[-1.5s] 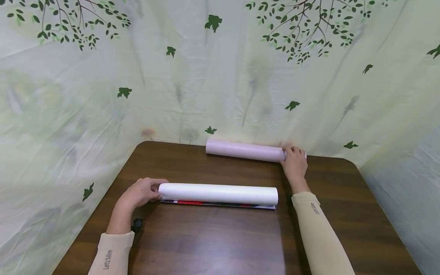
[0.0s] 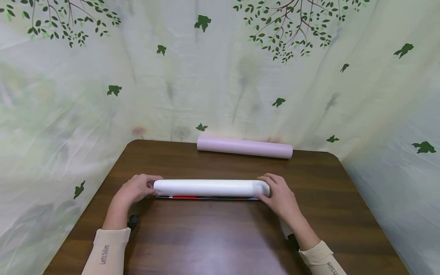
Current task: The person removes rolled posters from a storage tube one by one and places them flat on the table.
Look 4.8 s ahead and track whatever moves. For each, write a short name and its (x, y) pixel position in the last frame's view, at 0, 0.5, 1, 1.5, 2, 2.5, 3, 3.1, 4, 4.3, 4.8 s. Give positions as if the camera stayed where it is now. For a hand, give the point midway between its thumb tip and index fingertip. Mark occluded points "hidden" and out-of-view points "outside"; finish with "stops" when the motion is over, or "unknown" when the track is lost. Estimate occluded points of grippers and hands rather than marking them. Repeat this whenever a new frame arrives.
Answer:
racing poster with white back: (211, 188) (211, 189) (212, 189) (214, 188) (217, 191) (222, 198) (230, 203) (231, 204) stops
left hand: (154, 188) (155, 187) (187, 183) (195, 187) (200, 192) (212, 204) (227, 205) (228, 206) (232, 206) (240, 199) (237, 199)
right hand: (251, 187) (249, 192) (249, 190) (250, 182) (248, 175) (244, 172) (238, 179) (238, 181) (235, 187) (235, 186) (238, 187)

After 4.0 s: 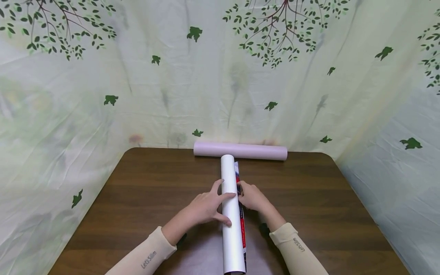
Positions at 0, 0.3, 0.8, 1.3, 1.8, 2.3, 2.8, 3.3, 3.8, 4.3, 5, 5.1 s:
left hand: (229, 208) (236, 201) (233, 201) (227, 208) (229, 205) (226, 204) (220, 204) (221, 205) (212, 204) (207, 203) (197, 203) (196, 202)
right hand: (231, 189) (231, 189) (235, 190) (240, 191) (243, 193) (244, 194) (246, 194) (243, 193) (246, 194) (250, 196) (254, 194) (254, 194)

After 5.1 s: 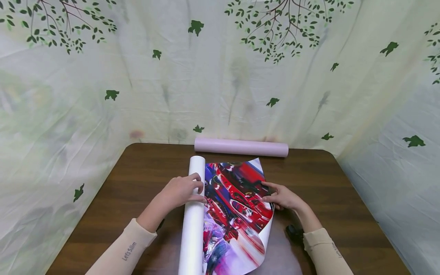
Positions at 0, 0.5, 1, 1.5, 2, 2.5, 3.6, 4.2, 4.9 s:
racing poster with white back: (228, 211) (228, 212) (228, 212) (231, 210) (231, 208) (229, 208) (234, 208) (237, 207) (240, 207)
left hand: (197, 198) (192, 199) (194, 200) (193, 201) (193, 200) (192, 198) (185, 198) (180, 200) (184, 200)
right hand: (255, 191) (258, 191) (261, 191) (264, 191) (266, 196) (267, 196) (278, 197) (285, 197) (294, 197)

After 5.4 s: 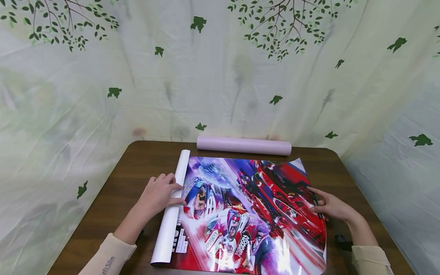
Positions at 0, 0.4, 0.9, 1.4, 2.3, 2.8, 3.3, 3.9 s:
left hand: (178, 197) (169, 189) (162, 191) (158, 186) (145, 177) (144, 177) (151, 188) (154, 194)
right hand: (302, 197) (304, 198) (308, 198) (311, 194) (320, 191) (320, 192) (312, 196) (305, 201)

